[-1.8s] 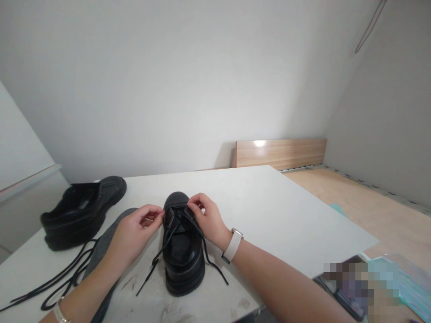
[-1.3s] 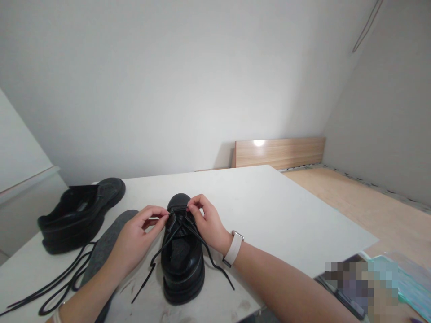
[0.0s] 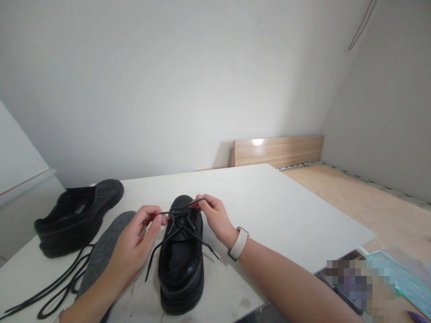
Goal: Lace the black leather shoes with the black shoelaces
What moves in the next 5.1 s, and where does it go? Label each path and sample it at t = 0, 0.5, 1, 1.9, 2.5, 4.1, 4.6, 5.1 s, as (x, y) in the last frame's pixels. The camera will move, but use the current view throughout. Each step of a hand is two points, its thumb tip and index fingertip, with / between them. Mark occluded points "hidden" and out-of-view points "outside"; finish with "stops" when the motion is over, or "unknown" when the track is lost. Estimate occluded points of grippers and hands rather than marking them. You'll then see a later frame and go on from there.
black leather shoe: (181, 256) (181, 256) (181, 256) (181, 256) (181, 255) (182, 254) (182, 255) (192, 248)
black shoelace: (181, 220) (172, 211) (176, 223) (176, 221) (175, 223) (174, 223) (151, 200) (163, 223)
right hand: (197, 195)/(191, 207) (222, 179)/(214, 188) (199, 218)/(187, 206) (190, 207)/(187, 208) (189, 204)/(187, 208) (198, 204)/(199, 206) (200, 196)/(201, 195) (203, 194)/(203, 190)

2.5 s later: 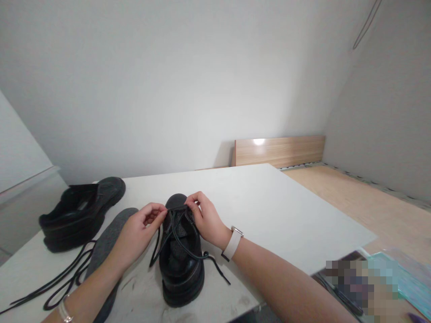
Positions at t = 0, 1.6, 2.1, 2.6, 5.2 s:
black leather shoe: (181, 252) (182, 251) (181, 253) (191, 246) (186, 250)
black shoelace: (175, 221) (174, 221) (152, 198) (163, 220) (59, 284)
left hand: (170, 211)/(168, 213) (157, 219)/(157, 222) (113, 196)/(97, 211) (144, 209)/(148, 214) (175, 230)/(182, 215)
right hand: (190, 202)/(187, 206) (198, 202)/(199, 204) (200, 195)/(201, 193) (203, 193)/(203, 189) (188, 214)/(183, 215)

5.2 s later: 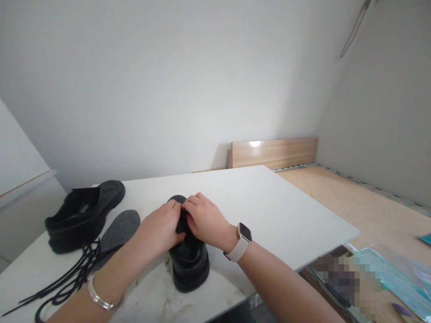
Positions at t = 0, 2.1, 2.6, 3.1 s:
black leather shoe: (187, 246) (184, 251) (183, 240) (177, 230)
gray felt insole: hidden (187, 203) (108, 254) (98, 271)
left hand: (176, 229)/(183, 215) (180, 207)/(183, 212) (200, 255)/(197, 238) (160, 292)/(164, 253)
right hand: (188, 214)/(184, 215) (179, 188)/(174, 175) (147, 263)/(141, 238) (130, 315)/(135, 276)

